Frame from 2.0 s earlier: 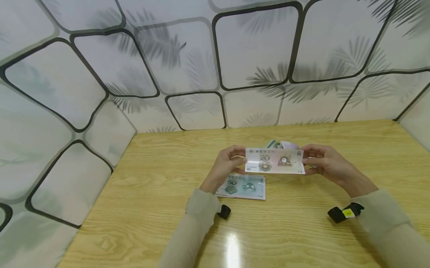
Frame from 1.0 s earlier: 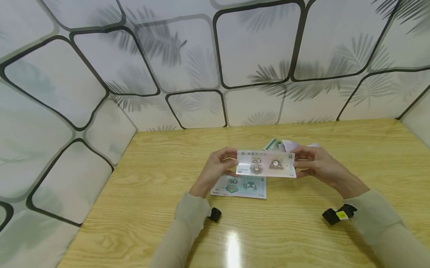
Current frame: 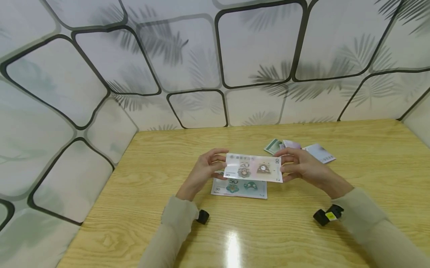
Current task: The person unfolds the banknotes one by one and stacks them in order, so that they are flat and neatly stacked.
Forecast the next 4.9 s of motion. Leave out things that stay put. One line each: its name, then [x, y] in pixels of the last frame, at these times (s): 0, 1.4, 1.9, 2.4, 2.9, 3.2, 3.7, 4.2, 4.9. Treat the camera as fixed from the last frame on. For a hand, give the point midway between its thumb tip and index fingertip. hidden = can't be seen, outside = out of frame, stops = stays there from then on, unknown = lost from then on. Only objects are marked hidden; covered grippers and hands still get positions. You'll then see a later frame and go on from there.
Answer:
pink 20 banknote: [253, 168] [243, 179] [242, 182] [240, 184] [244, 185] stops
left hand: [228, 157] [220, 164] [219, 166] [215, 166] [214, 166] [215, 166] [215, 166] [215, 165] [234, 154]
right hand: [275, 163] [265, 173] [264, 176] [268, 172] [269, 171] [268, 171] [268, 170] [271, 168] [295, 157]

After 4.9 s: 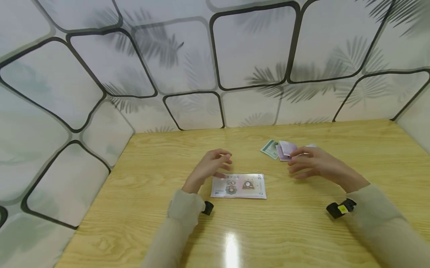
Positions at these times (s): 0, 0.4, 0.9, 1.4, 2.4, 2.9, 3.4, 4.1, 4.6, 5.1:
blue 10 banknote: [312, 146] [312, 146] [312, 146] [312, 146] [312, 146] [312, 146] [312, 146] [313, 156] [318, 158] [320, 156]
left hand: [230, 156] [243, 153] [256, 152] [269, 151] [290, 152] [296, 151] [299, 151] [302, 156] stops
right hand: [290, 158] [302, 154] [313, 151] [321, 148] [329, 143] [331, 142] [327, 141] [321, 145] [318, 146] [315, 142]

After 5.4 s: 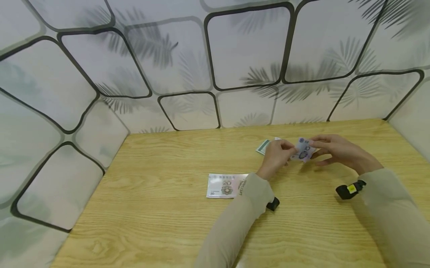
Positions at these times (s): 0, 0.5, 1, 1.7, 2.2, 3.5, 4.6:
blue 10 banknote: [304, 150] [306, 154] [295, 147] [284, 147] [276, 151] [259, 159] [243, 169]
left hand: [296, 150] [285, 145] [272, 143] [258, 144] [249, 148] [233, 154] [218, 161]
right hand: [307, 142] [310, 143] [310, 145] [308, 145] [299, 149] [281, 155] [263, 163]

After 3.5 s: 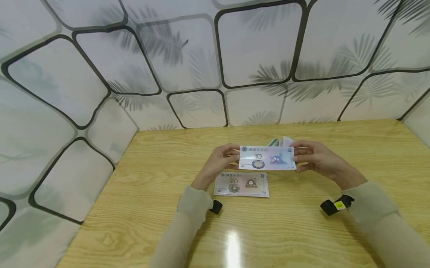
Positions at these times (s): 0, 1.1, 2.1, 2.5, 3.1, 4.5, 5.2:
blue 10 banknote: [267, 158] [251, 167] [243, 177] [242, 180] [241, 182] [263, 183] [263, 183]
left hand: [241, 152] [226, 158] [221, 167] [222, 168] [220, 168] [243, 148] [260, 144]
right hand: [290, 154] [271, 161] [263, 170] [263, 172] [267, 170] [303, 145] [306, 144]

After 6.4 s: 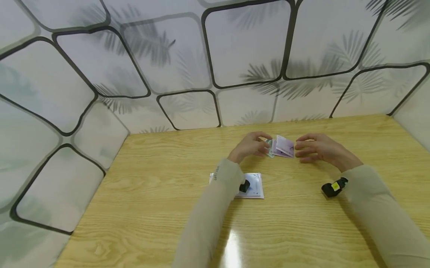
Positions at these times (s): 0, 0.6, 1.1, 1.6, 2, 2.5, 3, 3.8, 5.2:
purple 5 banknote: [284, 147] [284, 148] [289, 149] [288, 146] [283, 144] [281, 143] [278, 143] [271, 147] [255, 155]
left hand: [270, 142] [278, 145] [280, 138] [273, 135] [265, 135] [260, 137] [256, 138] [248, 142] [232, 150]
right hand: [295, 144] [293, 144] [290, 143] [294, 146] [297, 144] [299, 142] [298, 141] [292, 145] [276, 152]

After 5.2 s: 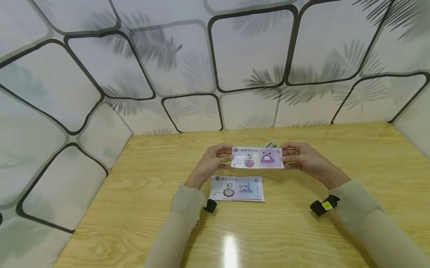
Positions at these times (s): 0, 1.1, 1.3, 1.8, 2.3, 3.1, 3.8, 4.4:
purple 5 banknote: [257, 158] [248, 169] [246, 170] [245, 171] [242, 174] [239, 183] [237, 186] [237, 186]
left hand: [235, 153] [225, 161] [224, 163] [223, 165] [221, 168] [220, 176] [213, 167] [228, 154]
right hand: [278, 155] [265, 163] [263, 164] [263, 165] [261, 169] [257, 178] [265, 169] [282, 155]

